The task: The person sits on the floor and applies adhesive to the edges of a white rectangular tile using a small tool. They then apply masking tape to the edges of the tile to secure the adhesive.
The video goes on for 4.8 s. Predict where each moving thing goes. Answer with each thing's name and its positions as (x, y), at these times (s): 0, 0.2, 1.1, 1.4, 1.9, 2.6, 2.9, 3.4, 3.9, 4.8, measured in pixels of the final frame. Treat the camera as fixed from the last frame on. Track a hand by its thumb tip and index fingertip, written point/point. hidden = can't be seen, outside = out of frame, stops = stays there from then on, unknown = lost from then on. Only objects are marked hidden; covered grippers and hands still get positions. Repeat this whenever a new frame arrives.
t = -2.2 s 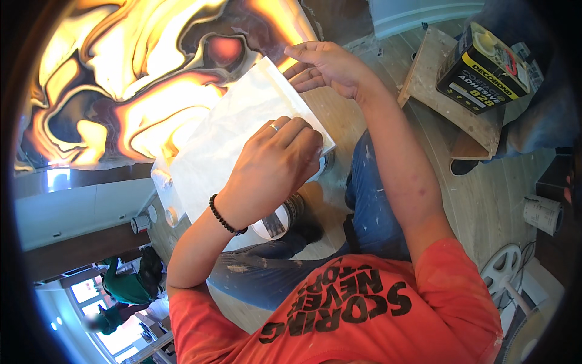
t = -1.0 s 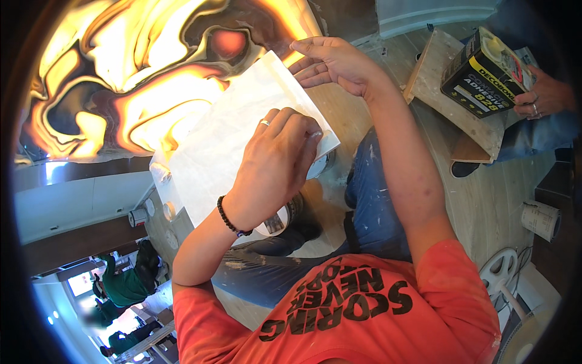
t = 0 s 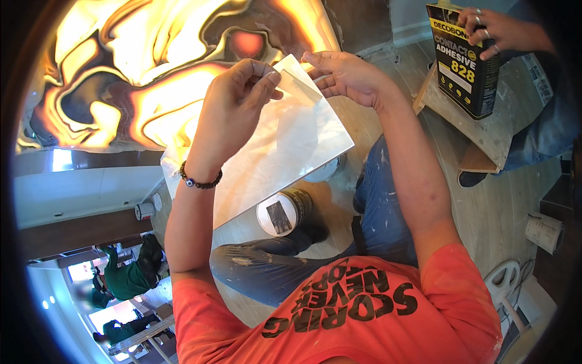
strip of beige masking tape: (298, 84) (290, 82) (252, 50) (249, 47) (238, 45) (96, 137) (100, 238) (116, 241) (98, 232) (99, 225)
left hand: (278, 76)/(275, 83) (269, 67)/(268, 74) (206, 29)/(210, 36) (201, 27)/(204, 33) (186, 29)/(192, 34) (59, 179)/(57, 157) (87, 268)/(77, 253) (108, 267)/(98, 256) (86, 249)/(81, 241) (92, 240)/(87, 232)
right hand: (306, 55)/(300, 66) (309, 54)/(301, 68) (309, 59)/(302, 71) (309, 59)/(302, 71) (307, 58)/(301, 71) (324, 53)/(323, 53) (303, 46)/(302, 42) (304, 61)/(299, 49) stops

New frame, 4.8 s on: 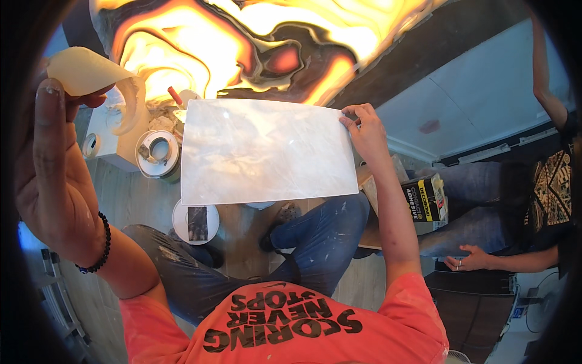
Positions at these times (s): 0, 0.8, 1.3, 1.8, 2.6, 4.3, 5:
strip of beige masking tape: (98, 73) (101, 69) (100, 73) (88, 80) (119, 89) hidden hidden
left hand: (54, 84)/(61, 56) (42, 90)/(55, 60) (46, 92)/(56, 65) (38, 116)/(55, 69) (111, 77)/(114, 72) (141, 103)/(139, 104) (133, 105)/(135, 97)
right hand: (344, 120)/(347, 113) (344, 120)/(349, 112) (344, 120)/(347, 114) (359, 115)/(364, 118) (345, 178)/(345, 179) (358, 182)/(359, 177) (358, 179)/(360, 176)

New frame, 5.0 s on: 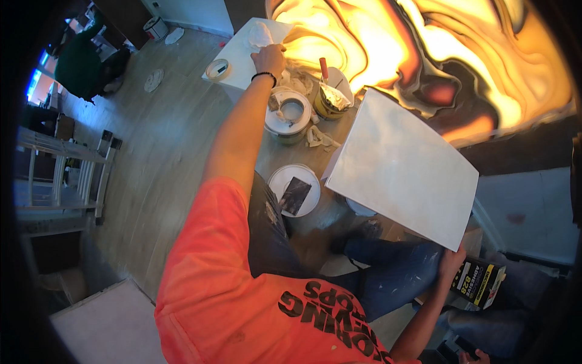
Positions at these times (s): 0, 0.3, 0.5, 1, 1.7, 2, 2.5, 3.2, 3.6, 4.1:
left hand: (279, 55)/(282, 49) (278, 53)/(283, 45) (280, 50)/(283, 46) (283, 52)/(287, 47) (294, 48)/(290, 44) (291, 45)/(291, 43) (294, 48)/(288, 46) (279, 44)/(277, 41) (279, 37)/(273, 35) (274, 9)/(265, 5)
right hand: (450, 236)/(452, 233) (450, 235)/(451, 234) (451, 235)/(451, 234) (449, 236)/(451, 234) (449, 236)/(451, 233) (450, 237)/(453, 233) (452, 238)/(453, 238) (445, 234)/(446, 234) (450, 229)/(448, 230) (505, 147)/(502, 130)

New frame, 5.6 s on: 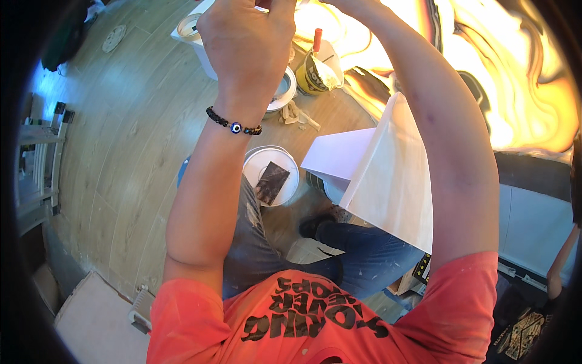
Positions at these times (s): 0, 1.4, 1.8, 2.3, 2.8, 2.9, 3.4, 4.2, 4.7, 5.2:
left hand: outside (282, 56)/(283, 58) (279, 43)/(281, 41) (283, 40)/(288, 33) (285, 52)/(290, 43) (280, 59)/(284, 55) (283, 36)/(282, 26) (288, 31)/(285, 28) (281, 27)/(283, 24) (294, 35)/(291, 35)
right hand: outside (519, 239)/(522, 225) (483, 257)/(482, 249) (466, 248)/(464, 243) (454, 254)/(453, 249) (454, 255)/(452, 250) (450, 252)/(448, 247) (418, 251)/(424, 246) (417, 252)/(421, 248) (422, 254)/(422, 252)

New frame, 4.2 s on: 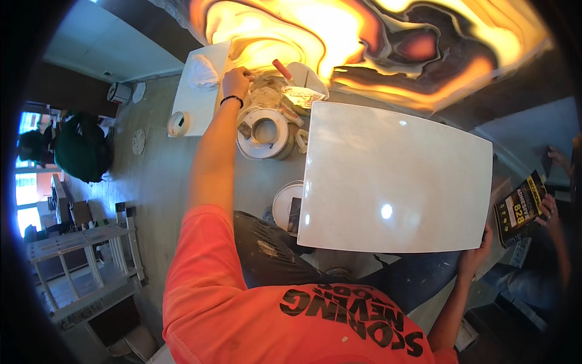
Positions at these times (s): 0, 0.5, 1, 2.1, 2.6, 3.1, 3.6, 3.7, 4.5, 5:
roll of masking tape: (178, 124) (178, 124) (178, 124) (178, 124) (178, 124) (178, 124) (169, 119) (176, 120) (369, 351) (398, 329)
left hand: (254, 77)/(251, 76) (247, 77)/(248, 73) (263, 75)/(263, 76) (255, 88)/(258, 84) (259, 92)/(257, 92) (260, 84)/(261, 82) (184, 115)/(184, 112) (180, 122)/(178, 120) (322, 302)/(344, 289) (369, 311)/(365, 301)
right hand: (473, 231)/(480, 222) (472, 232)/(478, 225) (477, 234)/(480, 229) (473, 238)/(478, 231) (477, 241)/(482, 234) (479, 236)/(488, 226) (473, 229)/(480, 219) (469, 220)/(476, 211) (426, 306)/(439, 288) (392, 306)/(400, 282)

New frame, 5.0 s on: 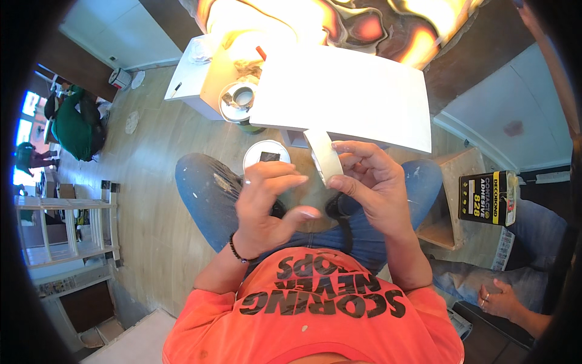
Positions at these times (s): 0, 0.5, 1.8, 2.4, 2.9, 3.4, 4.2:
roll of masking tape: (323, 157) (296, 156) (290, 159) (263, 178) (271, 188) (303, 179) (264, 168)
left hand: (312, 200)/(302, 174) (315, 190)/(313, 180) (302, 195)/(305, 184) (300, 201)/(291, 188) (294, 213)/(283, 199) (298, 214)/(276, 188) (256, 183)/(275, 190)
right hand: (332, 183)/(331, 145) (327, 181)/(326, 153) (326, 172)/(328, 164) (310, 166)/(312, 157) outside (270, 117)/(268, 113) (282, 34)/(280, 29)

